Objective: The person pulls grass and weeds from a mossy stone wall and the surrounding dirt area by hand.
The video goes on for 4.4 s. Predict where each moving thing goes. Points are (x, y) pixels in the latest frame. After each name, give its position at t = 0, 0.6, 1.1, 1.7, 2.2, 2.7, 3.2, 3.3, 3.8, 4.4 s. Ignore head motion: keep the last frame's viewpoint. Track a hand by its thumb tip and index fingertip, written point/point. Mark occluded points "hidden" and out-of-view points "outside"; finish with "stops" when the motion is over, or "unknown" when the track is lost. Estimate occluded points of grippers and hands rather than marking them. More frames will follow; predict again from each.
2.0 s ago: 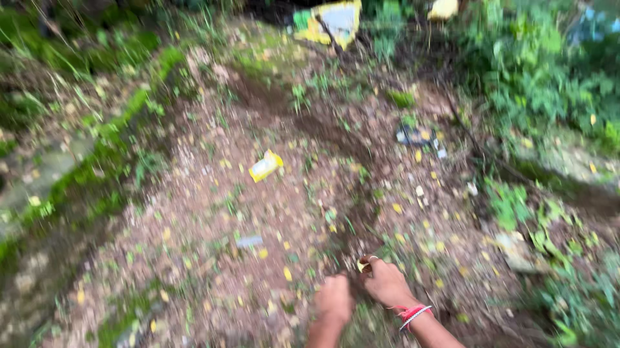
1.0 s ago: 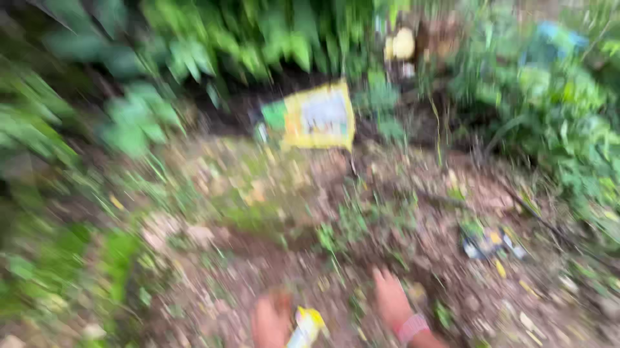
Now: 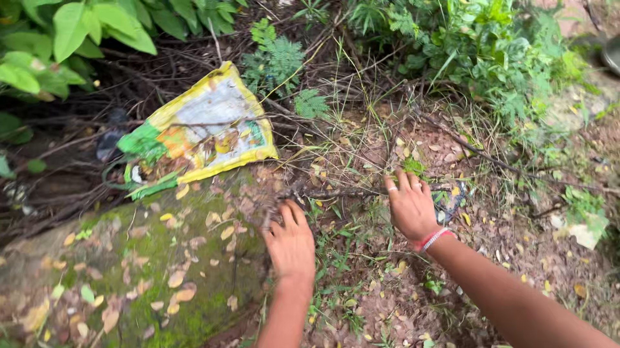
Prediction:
long dark branch: (363, 192) (365, 153) (190, 166) (223, 214) stops
forked branch with twigs: (276, 205) (257, 191) (122, 131) (166, 162) stops
bunch of leafy green weeds: (337, 253) (337, 253) (337, 253) (337, 253) (337, 253) (312, 249) (304, 266) (297, 296) outside outside
left hand: (294, 233)/(284, 204) (245, 227)/(241, 220) (94, 167)/(84, 163) (312, 272)/(312, 257) (314, 235)/(291, 237) (301, 254)/(307, 255) (288, 282)/(294, 277) (282, 309)/(289, 300) (229, 332)/(239, 337) (257, 324)/(264, 329)
right hand: (396, 205)/(388, 178) (379, 166)/(388, 157) (182, 209)/(187, 197) (335, 254)/(334, 231) (326, 253)/(326, 244) (320, 274)/(314, 262) (320, 303)/(311, 288) (320, 337)/(308, 317) (305, 300)/(301, 291) (299, 284)/(295, 291)

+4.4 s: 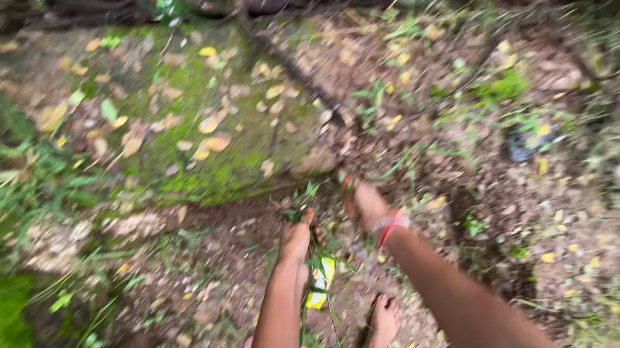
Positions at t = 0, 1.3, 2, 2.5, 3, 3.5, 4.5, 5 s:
bunch of leafy green weeds: (312, 237) (596, 200) outside (607, 149) (599, 99) (515, 109) outside outside
bunch of green grass blades: hidden hidden hidden (470, 125) (464, 181) (473, 214) (90, 148) (32, 185)
left hand: (311, 209)/(316, 216) (427, 196)/(427, 197) (439, 130)/(439, 156) (419, 160)/(411, 173) (418, 109)/(401, 107) (412, 140)/(404, 127) (62, 212)/(62, 213) outside
right hand: (353, 184)/(346, 189) (448, 176)/(449, 176) (499, 185)/(474, 182) (461, 125)/(473, 112) (452, 182)/(447, 181) (448, 220)/(459, 211) (109, 172)/(91, 106) (65, 182)/(22, 175)

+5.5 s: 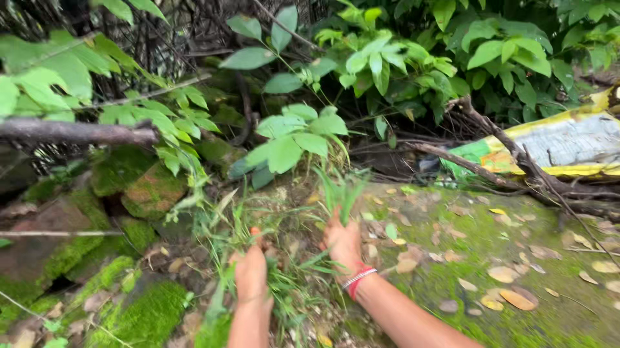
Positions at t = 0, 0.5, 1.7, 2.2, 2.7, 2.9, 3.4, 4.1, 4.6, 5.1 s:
bunch of leafy green weeds: (247, 232) (264, 222) (250, 204) (217, 214) (218, 192) (215, 189) (212, 187) (257, 194) (410, 134) (411, 172)
bunch of green grass blades: (341, 198) (360, 188) (281, 195) (319, 160) (250, 185) (246, 183) (241, 173) (295, 172) (434, 80) (438, 143)
left hand: (254, 231)/(263, 242) (270, 220)/(269, 216) (257, 231)/(240, 227) (216, 230)/(206, 229) (223, 207)/(213, 212) (218, 202)/(212, 208) (217, 207)/(212, 211) (279, 212)/(274, 200) (432, 139)/(433, 150) (431, 194)/(406, 181)
right hand: (333, 208)/(330, 223) (353, 194)/(340, 197) (284, 210)/(282, 201) (304, 174)/(301, 178) (246, 212)/(243, 193) (236, 210)/(234, 199) (224, 195)/(226, 196) (295, 190)/(291, 188) (435, 114)/(434, 120) (428, 162)/(454, 152)

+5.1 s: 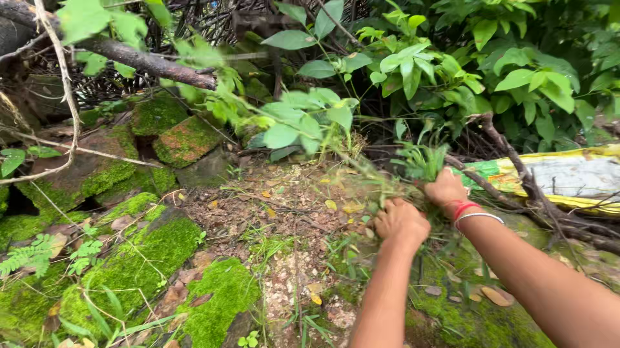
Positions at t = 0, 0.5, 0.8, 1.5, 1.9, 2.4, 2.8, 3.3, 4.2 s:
bunch of leafy green weeds: (397, 191) (360, 213) stops
bunch of green grass blades: (426, 162) (366, 203) stops
clump of dry and green grass: hidden hidden hidden hidden hidden hidden hidden outside (32, 344)
left hand: (417, 219)/(392, 202) (280, 182)/(285, 189) (275, 201)/(284, 198) (285, 236)/(273, 232) (248, 237)/(244, 237) (235, 254)/(205, 231) (200, 288)/(203, 284) outside outside/(39, 339)
right hand: (415, 183)/(442, 175) (294, 271)/(300, 232) (309, 222)/(308, 241) (286, 309)/(304, 255) (296, 289)/(302, 284) (259, 224)/(258, 230) (209, 239)/(218, 245) outside (80, 331)/(82, 323)

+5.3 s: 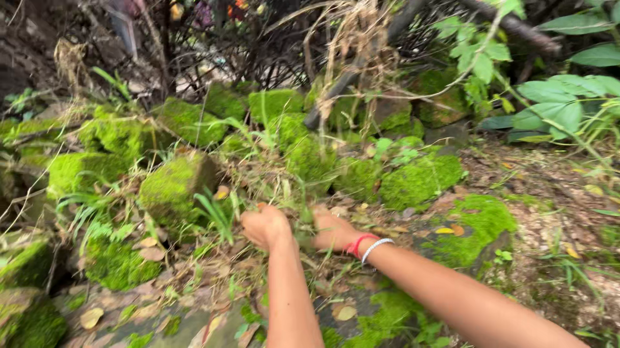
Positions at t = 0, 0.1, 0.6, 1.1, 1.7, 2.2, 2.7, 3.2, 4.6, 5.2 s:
clump of dry and green grass: (291, 208) (291, 212) (302, 210) (454, 192) (477, 210) (436, 196) (439, 210) stops
tuft of broad grass blades: (218, 215) (218, 215) (218, 215) (218, 215) (240, 242) (254, 260) (298, 189) hidden hidden hidden
tuft of long curved grass: (85, 205) (85, 205) (85, 205) (85, 205) (85, 205) (85, 205) (85, 205) (85, 205) (174, 188) (312, 171)
left hand: (259, 203)/(256, 213) (259, 206)/(259, 215) (280, 202)/(262, 214) (482, 201)/(472, 204) (295, 189)/(274, 184) (280, 236)/(277, 237) (346, 147)/(346, 150) (250, 220)/(242, 221) (195, 192)/(192, 186) (278, 170)/(267, 174)
right hand: (302, 244)/(306, 215) (312, 216)/(311, 212) (313, 206)/(307, 210) (474, 189)/(466, 189) (377, 281)/(381, 239) (414, 156)/(442, 154) (301, 250)/(323, 216) (270, 247)/(299, 213) (289, 253)/(316, 224) (382, 249)/(378, 217)

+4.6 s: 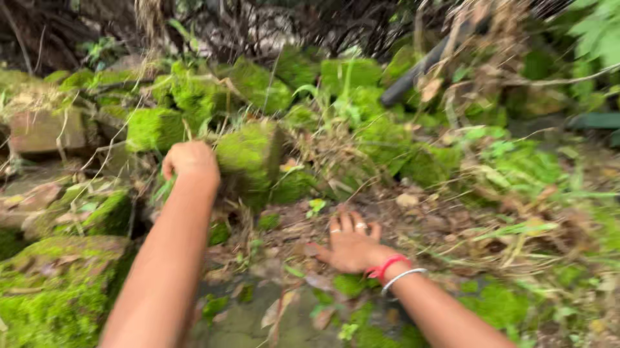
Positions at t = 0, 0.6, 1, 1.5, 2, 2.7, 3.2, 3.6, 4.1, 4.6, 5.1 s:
clump of dry and green grass: (513, 217) (513, 217) (504, 185) outside outside outside outside outside hidden hidden hidden
tuft of long curved grass: (179, 174) (368, 169) (553, 205) hidden hidden hidden hidden hidden hidden hidden hidden
left hand: (201, 175)/(197, 169) (304, 155)/(289, 159) (451, 215)/(405, 204) outside outside outside outside outside/(619, 320) outside outside outside
right hand: (309, 248)/(336, 215) (427, 252)/(419, 213) (492, 247)/(505, 177) outside outside outside outside outside outside outside outside

